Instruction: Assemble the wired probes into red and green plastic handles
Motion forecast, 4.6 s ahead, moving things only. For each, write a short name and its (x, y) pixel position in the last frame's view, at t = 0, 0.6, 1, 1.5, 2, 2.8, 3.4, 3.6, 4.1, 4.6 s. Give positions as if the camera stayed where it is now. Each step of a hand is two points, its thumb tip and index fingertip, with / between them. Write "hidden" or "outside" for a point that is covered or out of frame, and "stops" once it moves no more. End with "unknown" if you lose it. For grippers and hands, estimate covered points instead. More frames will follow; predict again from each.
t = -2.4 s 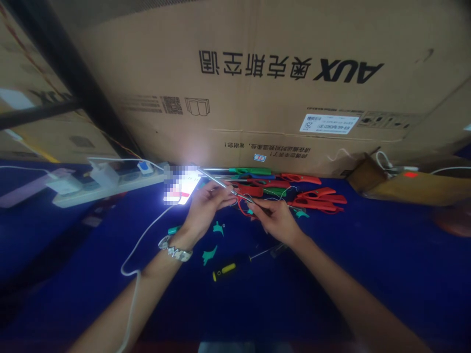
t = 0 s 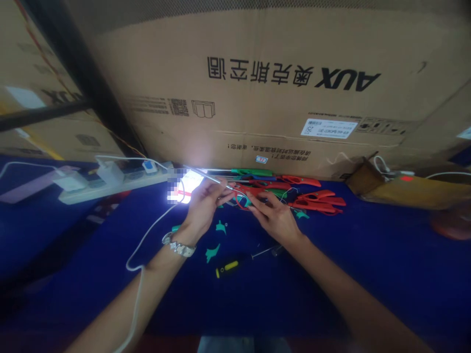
metal probe tube with wire: (207, 176) (211, 173) (214, 183) (213, 186) (212, 183) (204, 189) (197, 198) (196, 207) (203, 187) (199, 179)
left hand: (232, 182)/(226, 183) (237, 185)/(234, 182) (244, 190)/(243, 189) (247, 194)/(247, 193) (242, 192)/(240, 192) (242, 188)/(237, 191) (242, 187)/(232, 190) (242, 188)/(229, 189) (237, 191)/(236, 192) (232, 189)/(231, 188)
right hand: (251, 207)/(245, 194) (249, 205)/(243, 202) (250, 205)/(244, 202) (250, 206)/(243, 195) (255, 206)/(248, 204) (255, 205)/(251, 201) (255, 205)/(253, 206) (257, 205)/(255, 207) (258, 209)/(256, 210) (260, 208)/(258, 210)

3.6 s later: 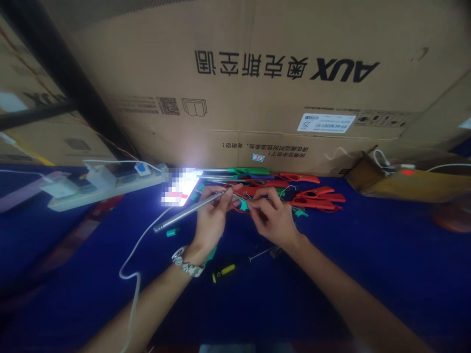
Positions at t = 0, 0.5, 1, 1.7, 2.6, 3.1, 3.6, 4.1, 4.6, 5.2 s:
metal probe tube with wire: (188, 211) (196, 189) (192, 182) (194, 183) (201, 183) (203, 182) (196, 180) (189, 180) (196, 183) (194, 184)
red handle cover half: hidden hidden hidden hidden hidden hidden (250, 183) (247, 180) (248, 197) (245, 200)
left hand: (237, 190)/(223, 191) (231, 192)/(231, 193) (227, 191)/(226, 190) (227, 193)/(225, 191) (231, 191)/(227, 186) (233, 192)/(232, 194) (223, 189)/(220, 192) stops
right hand: (253, 206)/(251, 208) (255, 209)/(252, 211) (256, 208)/(255, 210) (255, 209)/(254, 211) (256, 209)/(255, 211) (253, 209)/(251, 210) (246, 191)/(245, 187) (245, 183)/(246, 183) (249, 207)/(248, 191) (249, 208)/(247, 195)

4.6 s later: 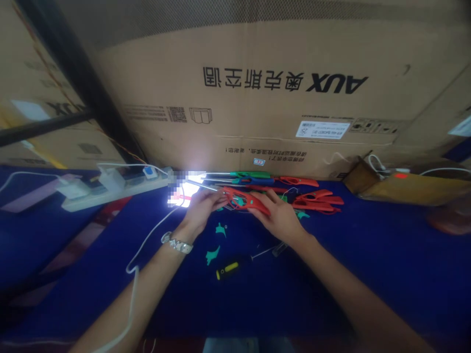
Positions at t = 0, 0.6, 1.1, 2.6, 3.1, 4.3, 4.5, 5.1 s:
metal probe tube with wire: (200, 185) (198, 186) (199, 187) (200, 177) (199, 164) (211, 165) (195, 167) (190, 174)
red handle shell with green trigger: (246, 203) (244, 205) (245, 206) (242, 205) (235, 207) (248, 204) (240, 204) (235, 205)
red handle cover half: (249, 199) (246, 202) (247, 204) (244, 203) (237, 206) (250, 203) (241, 203) (237, 204)
left hand: (226, 191)/(225, 194) (225, 190)/(225, 193) (229, 190)/(229, 193) (229, 182)/(233, 192) (227, 179)/(233, 192) (236, 179)/(241, 188) (235, 182)/(233, 188) (239, 189)/(237, 191)
right hand: (250, 208)/(249, 193) (250, 210)/(248, 197) (250, 212)/(248, 196) (246, 212)/(241, 201) (239, 214)/(242, 221) (249, 206)/(259, 223) (251, 199)/(247, 224) (246, 206)/(254, 221)

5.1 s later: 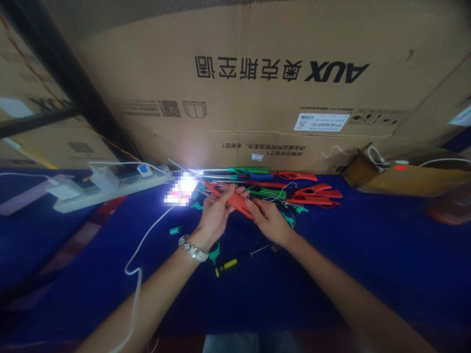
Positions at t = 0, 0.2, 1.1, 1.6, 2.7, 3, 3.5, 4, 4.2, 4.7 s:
metal probe tube with wire: (185, 170) (189, 167) (176, 172) (187, 166) (212, 180) (216, 179) (214, 183) stops
red handle shell with green trigger: (234, 201) (236, 199) (225, 196) (231, 205) (236, 211) (236, 214) (240, 224) stops
red handle cover half: (235, 200) (238, 198) (226, 195) (233, 205) (237, 211) (237, 214) (241, 224) stops
black and yellow screwdriver: (235, 262) (235, 262) (256, 196) (274, 192) (282, 191) (282, 189) (289, 187) (285, 188) (282, 190) (275, 188)
left hand: (237, 184)/(235, 186) (244, 190)/(242, 194) (235, 190)/(228, 191) (238, 198)/(232, 196) (242, 208)/(227, 193) (236, 202)/(227, 193) (252, 217)/(249, 217) (246, 214)/(241, 220) (241, 214)/(240, 221) (246, 221)/(244, 219)
right hand: (245, 201)/(253, 217) (249, 199)/(254, 212) (252, 207)/(255, 199) (260, 194)/(263, 209) (268, 189)/(264, 203) (267, 188)/(264, 201) (277, 182)/(268, 193) (269, 187)/(260, 198) (261, 193)/(256, 200) (256, 192)/(254, 200)

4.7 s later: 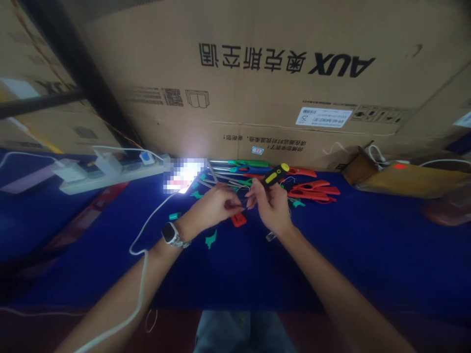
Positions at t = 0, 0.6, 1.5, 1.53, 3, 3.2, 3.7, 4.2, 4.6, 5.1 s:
red handle shell with green trigger: (236, 214) (235, 209) (238, 197) stops
red handle cover half: (237, 214) (236, 209) (240, 197) stops
black and yellow screwdriver: (271, 178) (260, 184) (258, 168) (258, 167) (276, 165) (271, 167) (274, 166) (279, 166) (273, 167) (265, 172)
left hand: (242, 211)/(241, 209) (241, 223)/(249, 214) (249, 206)/(248, 197) (249, 206)/(248, 197) (243, 198)/(244, 203) (242, 199)/(244, 203) (240, 198)/(242, 200) (241, 197)/(244, 200) (242, 198)/(245, 200) (245, 207)/(250, 198)
right hand: (252, 181)/(251, 190) (245, 192)/(246, 202) (243, 176)/(245, 178) (244, 175)/(244, 176) (265, 170)/(258, 173) (259, 174)/(255, 177) (263, 173)/(258, 175) (265, 171)/(260, 173) (260, 174)/(257, 176) (255, 179)/(254, 180)

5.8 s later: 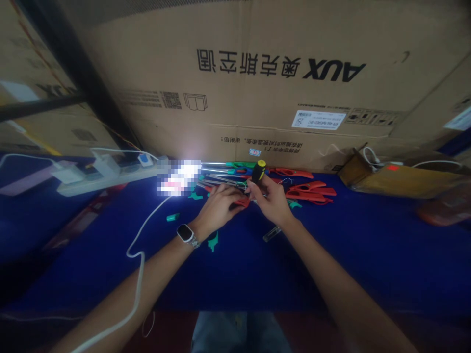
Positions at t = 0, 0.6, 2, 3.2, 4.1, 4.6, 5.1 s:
left hand: (245, 208)/(249, 202) (244, 208)/(249, 201) (246, 208)/(249, 204) (254, 188)/(253, 192) (253, 190)/(254, 198) (253, 190)/(250, 194) (255, 193)/(255, 192)
right hand: (247, 184)/(247, 185) (248, 182)/(247, 182) (246, 176)/(258, 176) (248, 176)/(254, 173) (249, 178)/(249, 169) (241, 178)/(256, 177) (244, 181)/(259, 178)

